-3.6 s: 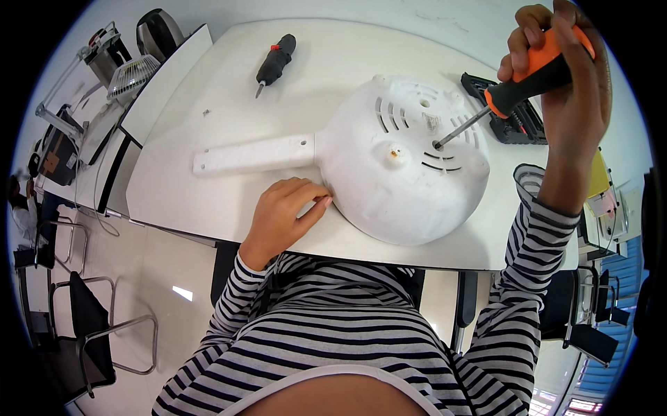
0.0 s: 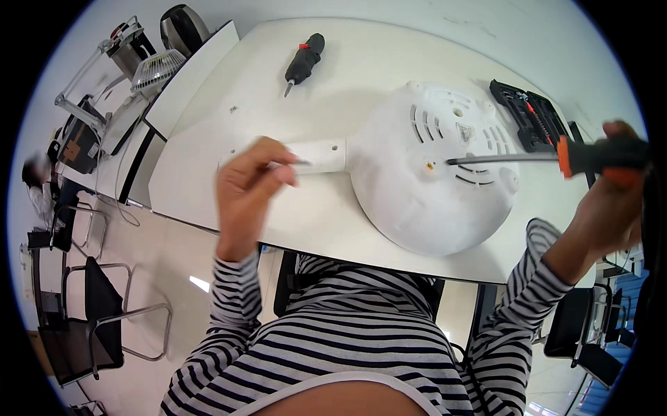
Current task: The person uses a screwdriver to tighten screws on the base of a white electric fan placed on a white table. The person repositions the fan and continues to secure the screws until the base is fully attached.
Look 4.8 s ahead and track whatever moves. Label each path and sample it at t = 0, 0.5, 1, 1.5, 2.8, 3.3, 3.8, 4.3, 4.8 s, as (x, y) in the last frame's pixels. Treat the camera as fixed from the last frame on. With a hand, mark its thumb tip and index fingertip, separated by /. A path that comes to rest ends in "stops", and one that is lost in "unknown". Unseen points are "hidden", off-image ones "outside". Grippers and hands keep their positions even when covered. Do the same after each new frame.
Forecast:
orange and black screwdriver: hidden (527, 261) (524, 259) (516, 259) (510, 242) (547, 231) (556, 240) (559, 236) (565, 238)
white round fan base with handle-like stem: (427, 168) (427, 168) (427, 168) (427, 168) (427, 168) (427, 168) (428, 165) (425, 134) (441, 147)
small metal screw: (299, 162) (382, 230) (388, 245) hidden hidden (417, 215) (431, 216) (439, 209) (450, 204)
left hand: (289, 171)/(293, 161) (381, 236)/(387, 187) (388, 249)/(400, 201) (389, 248)/(408, 207) (391, 241)/(431, 222) (280, 181)/(261, 133) (263, 177)/(255, 147) (276, 183)/(258, 154) (290, 271)/(318, 237)

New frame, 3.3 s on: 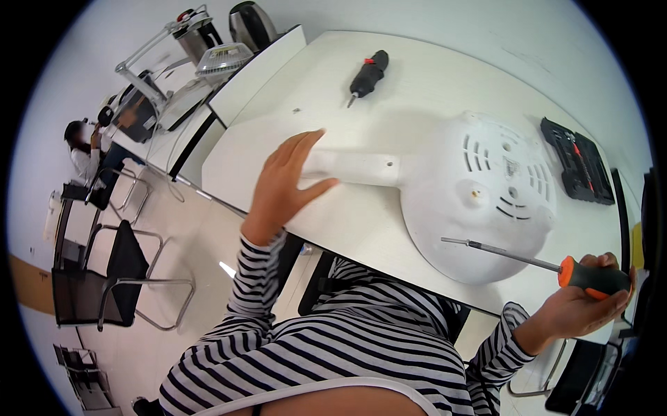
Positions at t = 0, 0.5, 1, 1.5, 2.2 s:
orange and black screwdriver: (571, 274) (578, 284) (581, 281) (587, 283) (591, 297)
white round fan base with handle-like stem: (471, 196) (472, 194) (473, 163) (486, 178) (497, 178)
small metal screw: (454, 240) (467, 243) (475, 237) (486, 234) (502, 241)
left hand: (334, 186)/(323, 138) (316, 179)/(314, 150) (328, 188)/(316, 157) (327, 271)/(359, 244) (416, 255)/(423, 260)
right hand: (622, 296)/(627, 260) (626, 315)/(633, 281) (625, 314)/(633, 284) (628, 317)/(636, 290) unknown

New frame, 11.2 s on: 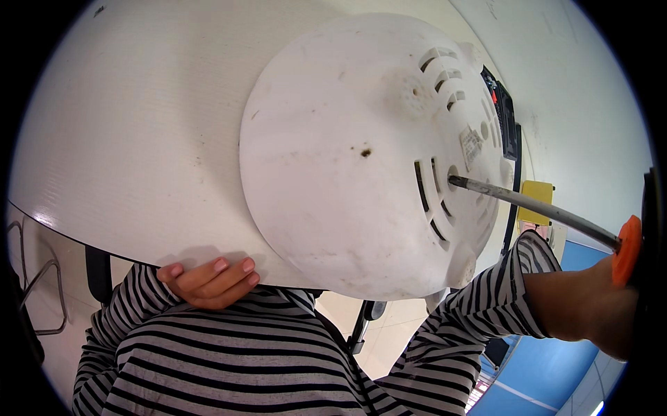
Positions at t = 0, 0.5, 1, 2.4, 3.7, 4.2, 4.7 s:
orange and black screwdriver: hidden hidden hidden (606, 203) (611, 215) (623, 255) (616, 252)
left hand: (250, 286)/(251, 271) (247, 284)/(252, 268) (246, 269)/(255, 255) (232, 249)/(246, 246) (233, 249)/(252, 239) (232, 249)/(253, 242) (225, 246)/(250, 243)

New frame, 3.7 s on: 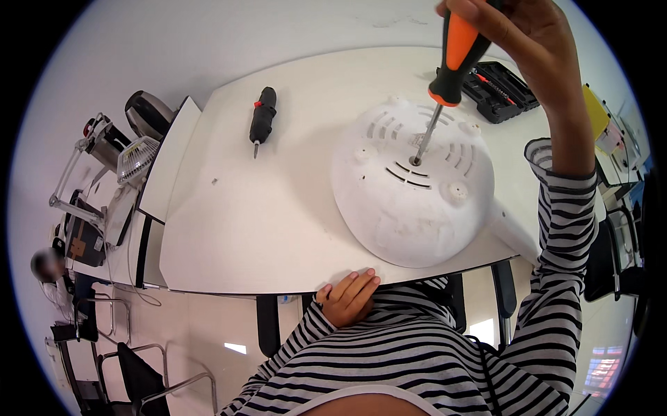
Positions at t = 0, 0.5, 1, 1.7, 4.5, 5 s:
left hand: (367, 290)/(375, 275) (366, 290)/(375, 277) (360, 288)/(374, 279) (360, 290)/(375, 279) (385, 298)/(388, 281) (385, 306)/(386, 284)
right hand: outside outside (458, 3)/outside outside unknown

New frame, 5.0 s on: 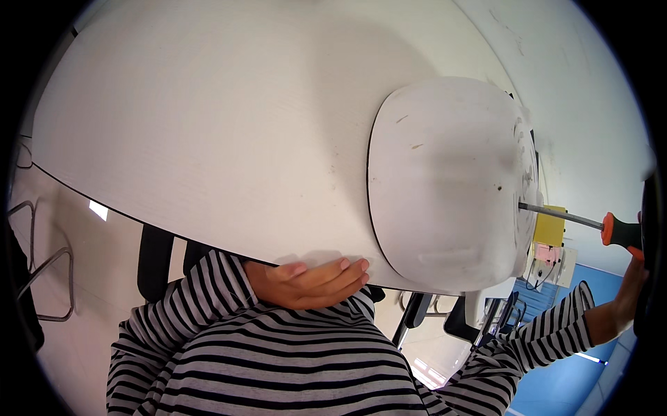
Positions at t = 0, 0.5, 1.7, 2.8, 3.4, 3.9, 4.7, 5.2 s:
orange and black screwdriver: hidden (613, 225) (614, 218) (617, 218) (621, 216) (642, 240) (632, 243) (629, 254)
left hand: (340, 291)/(360, 271) (343, 290)/(361, 272) (347, 282)/(369, 267) (339, 277)/(366, 263) (336, 277)/(365, 261) (338, 269)/(361, 261) (331, 267)/(357, 258) (330, 261)/(349, 258)

